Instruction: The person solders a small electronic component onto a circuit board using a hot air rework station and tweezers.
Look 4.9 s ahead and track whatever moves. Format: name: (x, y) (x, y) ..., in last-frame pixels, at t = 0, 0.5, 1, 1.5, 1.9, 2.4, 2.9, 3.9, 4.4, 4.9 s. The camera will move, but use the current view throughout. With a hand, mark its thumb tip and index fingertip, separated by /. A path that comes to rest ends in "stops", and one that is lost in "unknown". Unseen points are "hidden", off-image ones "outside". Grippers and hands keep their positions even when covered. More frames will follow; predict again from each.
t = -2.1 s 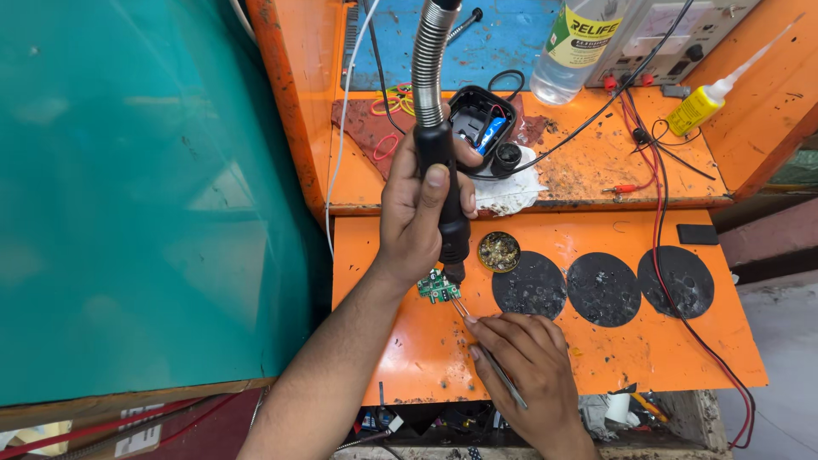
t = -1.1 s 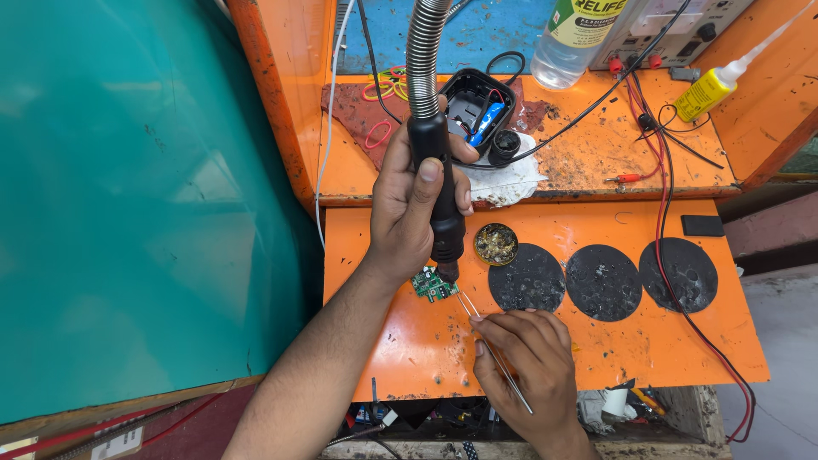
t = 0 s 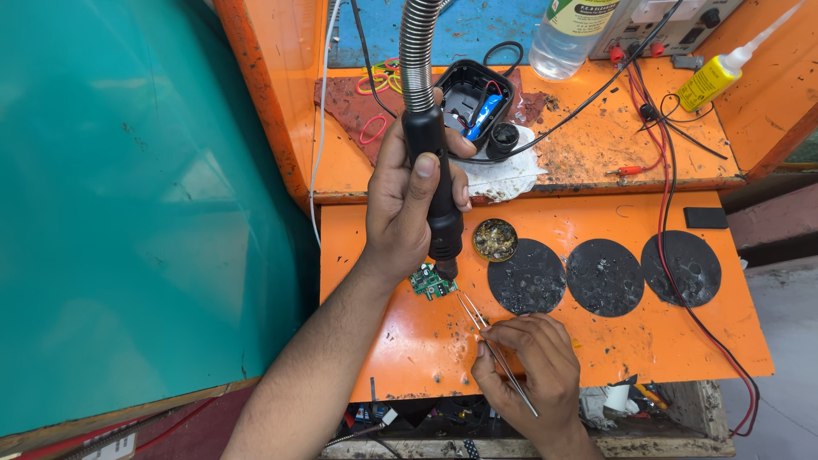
right hand: (483, 345)/(493, 334) (481, 346)/(490, 338) (480, 348)/(489, 340) (480, 350)/(487, 339) (478, 351)/(488, 341) (478, 351)/(488, 340) (477, 348)/(485, 337) (473, 347)/(479, 336) (473, 348)/(471, 333) (474, 350)/(473, 332)

